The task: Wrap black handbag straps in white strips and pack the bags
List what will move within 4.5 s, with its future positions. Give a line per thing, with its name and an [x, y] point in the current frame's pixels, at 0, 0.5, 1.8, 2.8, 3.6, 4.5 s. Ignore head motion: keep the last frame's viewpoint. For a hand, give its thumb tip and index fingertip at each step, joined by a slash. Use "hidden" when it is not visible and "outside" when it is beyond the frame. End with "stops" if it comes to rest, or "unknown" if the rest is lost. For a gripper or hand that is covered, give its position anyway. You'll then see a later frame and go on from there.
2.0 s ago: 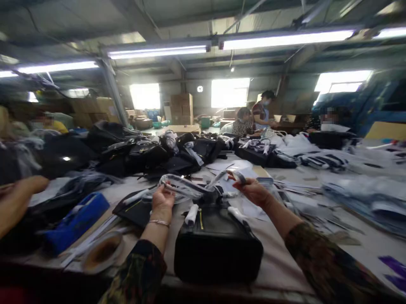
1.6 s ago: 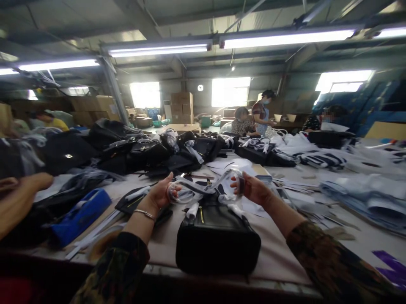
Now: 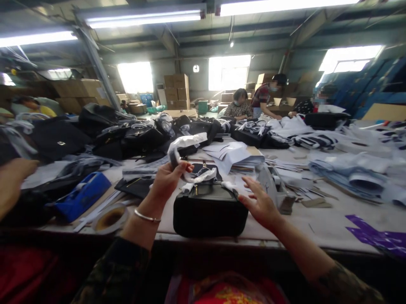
black handbag with gold zipper: [210, 205] [210, 211] [209, 226] stops
plastic-wrapped bag strap: [184, 148] [178, 202] [191, 205] [199, 160] [211, 178] [240, 164]
left hand: [187, 162]/[189, 167] [176, 209]/[180, 214] [212, 154]/[209, 156] [186, 129]/[192, 134] [208, 138]/[211, 145] [220, 170]/[216, 154]
right hand: [238, 196]/[240, 179] [247, 235]/[243, 221] [209, 181]/[209, 188] [219, 175]/[212, 188] [211, 190]/[216, 202] [247, 165]/[250, 181]

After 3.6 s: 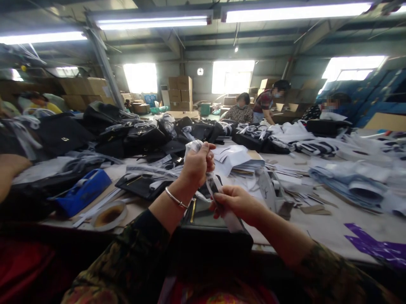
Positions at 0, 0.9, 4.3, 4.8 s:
plastic-wrapped bag strap: [211, 180] [240, 167] [239, 214] [232, 200]
left hand: [209, 140]/[212, 148] [220, 172]/[217, 157] [217, 179]/[215, 178] [220, 181]/[219, 181]
right hand: [211, 192]/[215, 203] [246, 168]/[249, 184] unknown

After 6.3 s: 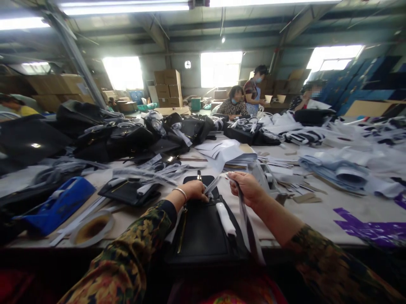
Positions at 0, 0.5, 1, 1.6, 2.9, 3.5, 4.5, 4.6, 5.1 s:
plastic-wrapped bag strap: [238, 187] [229, 181] [249, 169] [204, 180] [219, 177] [192, 180] [179, 188] [176, 190] [167, 200]
left hand: [208, 201]/[205, 196] [202, 168]/[207, 167] [214, 176]/[209, 175] [208, 169]/[208, 178] [201, 149]/[204, 164] [192, 184]/[193, 189] [176, 208]/[179, 218] [176, 211]/[179, 221] [164, 236]/[178, 225]
right hand: [226, 173]/[233, 181] [232, 194]/[236, 199] [246, 171]/[248, 175] [214, 201]/[214, 215] [228, 213]/[232, 235] [213, 203]/[212, 206] [196, 210]/[193, 215] [196, 212]/[192, 218] unknown

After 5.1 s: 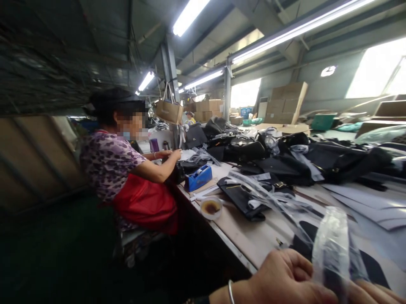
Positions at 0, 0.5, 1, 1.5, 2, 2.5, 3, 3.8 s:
plastic-wrapped bag strap: [333, 249] [326, 245] [347, 253] [377, 272] [371, 271] [389, 276] [389, 283] [356, 227]
left hand: outside/[338, 295] [343, 289]/outside [353, 298]/outside outside outside outside outside/[354, 303] outside/[373, 237]

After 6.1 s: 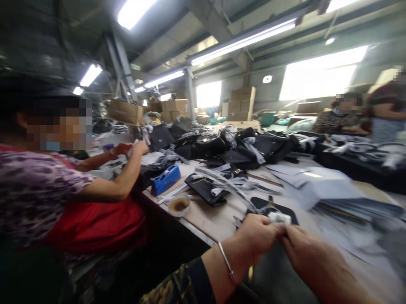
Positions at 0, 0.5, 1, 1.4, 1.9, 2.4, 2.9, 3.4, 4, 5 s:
black handbag with gold zipper: [273, 266] [273, 266] [273, 266] [273, 266] [273, 266] [291, 284] [277, 266] stops
plastic-wrapped bag strap: [278, 220] [280, 224] [288, 225] [289, 229] [287, 230] [287, 230] [296, 244] [296, 256] [295, 253] [288, 253]
left hand: [289, 225]/[279, 235] [290, 241]/[284, 248] [301, 229]/[290, 245] [296, 228]/[280, 234] [294, 225]/[290, 238] [289, 232]/[290, 240] [309, 255]/[303, 268] [315, 277]/[313, 298] [307, 264]/[311, 288] [298, 275]/[301, 281]
right hand: [280, 236]/[280, 241] [282, 217]/[292, 232] [289, 240]/[285, 244] [301, 231]/[292, 221] [288, 226]/[286, 225] [311, 239]/[306, 232] [333, 301]/[319, 295] [314, 290]/[308, 299] outside/[333, 286] [324, 288]/[300, 263]

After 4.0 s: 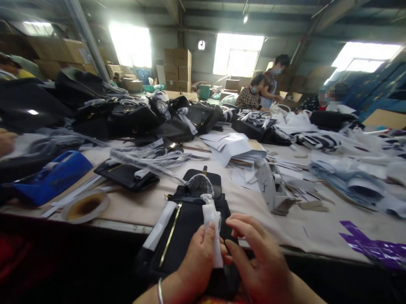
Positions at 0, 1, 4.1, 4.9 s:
plastic-wrapped bag strap: [211, 215] [204, 219] [206, 214] [200, 220]
left hand: [216, 222]/[220, 235] [211, 233]/[214, 234] [210, 223]/[209, 241] [199, 226]/[204, 239]
right hand: [233, 249]/[230, 234] [224, 239]/[210, 227] [288, 182]/[283, 183] [232, 237]/[220, 239]

